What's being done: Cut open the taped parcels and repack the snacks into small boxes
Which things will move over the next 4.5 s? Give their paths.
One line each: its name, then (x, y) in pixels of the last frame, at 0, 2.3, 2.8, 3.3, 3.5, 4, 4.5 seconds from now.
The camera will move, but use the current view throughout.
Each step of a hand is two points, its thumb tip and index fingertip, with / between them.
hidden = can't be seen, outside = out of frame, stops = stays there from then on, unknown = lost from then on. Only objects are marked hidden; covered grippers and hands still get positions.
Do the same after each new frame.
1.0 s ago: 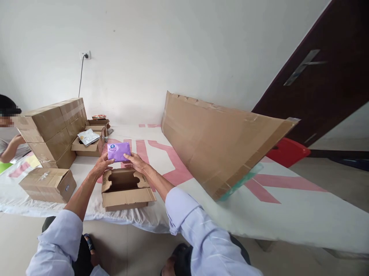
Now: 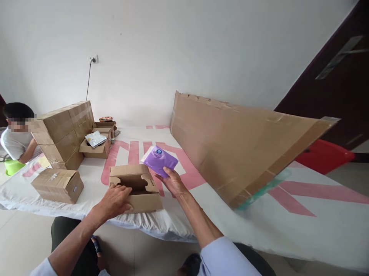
purple tissue pack: (160, 161) hidden (148, 170) (109, 147) (105, 144) (98, 143) (98, 149)
small cardboard box with notched flaps: (134, 189) (94, 165) (92, 158) (90, 159) stops
left hand: (130, 208)/(133, 196) (101, 171)/(93, 167) (96, 168)/(90, 163) (96, 168)/(91, 165) (97, 168)/(91, 162) (99, 169)/(90, 166) (102, 170)/(90, 164)

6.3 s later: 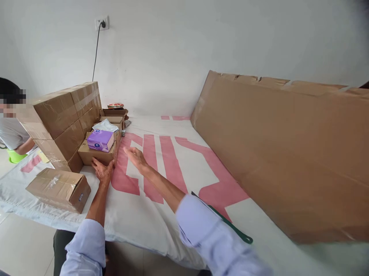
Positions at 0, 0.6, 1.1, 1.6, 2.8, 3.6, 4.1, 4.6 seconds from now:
small taped cardboard parcel: (59, 189) (59, 189) (59, 189) (73, 190) (136, 197) (152, 207) (161, 211) (164, 213)
green utility knife: (224, 220) (213, 214) (211, 213) (213, 212) (214, 213) (221, 213) (223, 215) hidden
left hand: (113, 160)/(93, 156) (117, 169)/(101, 158) (70, 204)/(78, 169) (83, 193)/(89, 167) (115, 187)/(109, 179) (122, 194)/(119, 192) (126, 205)/(126, 196) (131, 206)/(127, 200)
right hand: (124, 147)/(127, 153) (206, 218)/(206, 207) (208, 213)/(208, 210) (209, 212)/(210, 209) (212, 214)/(213, 214) (218, 215)/(216, 212) (220, 215)/(215, 211) unknown

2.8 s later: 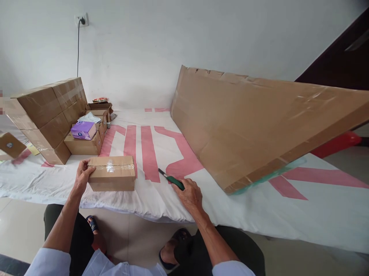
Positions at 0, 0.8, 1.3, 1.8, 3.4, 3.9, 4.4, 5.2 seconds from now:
small taped cardboard parcel: (112, 172) (122, 176) (128, 178) (129, 178) (128, 181) stops
green utility knife: (174, 181) (176, 180) (177, 180) hidden (113, 170) (108, 170) (108, 170) (114, 171)
left hand: (95, 166)/(91, 162) (99, 169)/(98, 170) (103, 177)/(103, 172) (106, 178)/(104, 174) (107, 174)/(107, 173) (108, 177)/(109, 172) (109, 178)/(110, 171) (108, 178)/(111, 170)

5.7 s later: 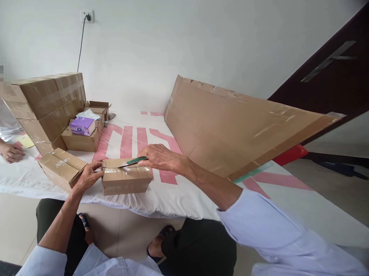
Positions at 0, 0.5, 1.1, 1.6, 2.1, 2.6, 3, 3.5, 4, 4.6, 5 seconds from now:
small taped cardboard parcel: (127, 176) (126, 176) (127, 174) (128, 173) (125, 174) (119, 172) (119, 173) (122, 173) (121, 173) (124, 173) (125, 167)
green utility knife: (135, 161) (143, 163) (181, 168) (177, 176) stops
left hand: (108, 172)/(110, 166) (108, 171)/(109, 165) (111, 169)/(113, 163) (109, 181)/(107, 154) (107, 182)/(109, 154) (102, 179)/(103, 151) (104, 182)/(101, 154) (106, 183)/(102, 154) (106, 183)/(102, 153) (109, 180)/(106, 154) (112, 175)/(109, 153)
right hand: (136, 163)/(141, 166) (145, 165)/(143, 168) (178, 173)/(172, 170) (149, 173)/(147, 155) (138, 182)/(135, 152) (131, 176)/(129, 153) (131, 169)/(129, 152) (150, 166)/(145, 161) (138, 156)/(136, 159) (124, 163)/(123, 167) (124, 155)/(124, 158)

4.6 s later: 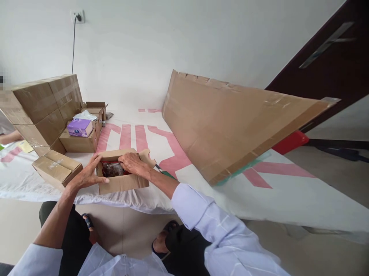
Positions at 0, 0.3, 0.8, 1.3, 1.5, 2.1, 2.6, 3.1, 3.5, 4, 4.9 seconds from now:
small taped cardboard parcel: (122, 172) (123, 166) (125, 170) (125, 173) (125, 173) (125, 173) (125, 173) (125, 173) (125, 173) (124, 172) (116, 164)
red snack bag: (115, 169) (118, 163) (119, 161) (123, 149) (122, 146) (120, 139) (118, 138) (118, 138) (120, 140) (136, 150) (138, 144)
left hand: (108, 180)/(104, 154) (111, 174)/(106, 153) (116, 177)/(115, 154) (116, 154)/(114, 152) (115, 153)/(114, 152) (110, 139)/(111, 144) (110, 137)/(109, 140) (110, 136)/(110, 140) (114, 143)/(114, 143) (110, 184)/(109, 161) (101, 179)/(103, 162)
right hand: (122, 162)/(122, 166) (121, 154)/(122, 157) (122, 153)/(121, 157) (131, 138)/(129, 132) (132, 146)/(135, 137) (124, 144)/(122, 144) (123, 140)/(123, 144) (123, 141)/(123, 144) (126, 143)/(124, 146) (146, 147)/(142, 150) (147, 142)/(144, 145)

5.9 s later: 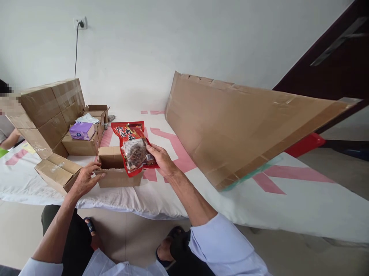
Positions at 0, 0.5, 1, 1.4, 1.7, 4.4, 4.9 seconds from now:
small taped cardboard parcel: (119, 169) (119, 173) (96, 155) (80, 149) (79, 149) (83, 140) (83, 140)
red snack bag: (134, 147) (124, 157) (124, 141) (121, 147) (129, 154) hidden (86, 132)
left hand: (106, 175)/(104, 175) (104, 181)/(108, 179) (77, 160)/(78, 161) (61, 157)/(65, 154) (72, 162)/(79, 154) (51, 159)/(50, 156) (44, 179)/(43, 175)
right hand: (144, 145)/(139, 147) (130, 153)/(135, 158) (130, 138)/(129, 144) (126, 145)/(125, 149) (134, 153)/(133, 157) unknown

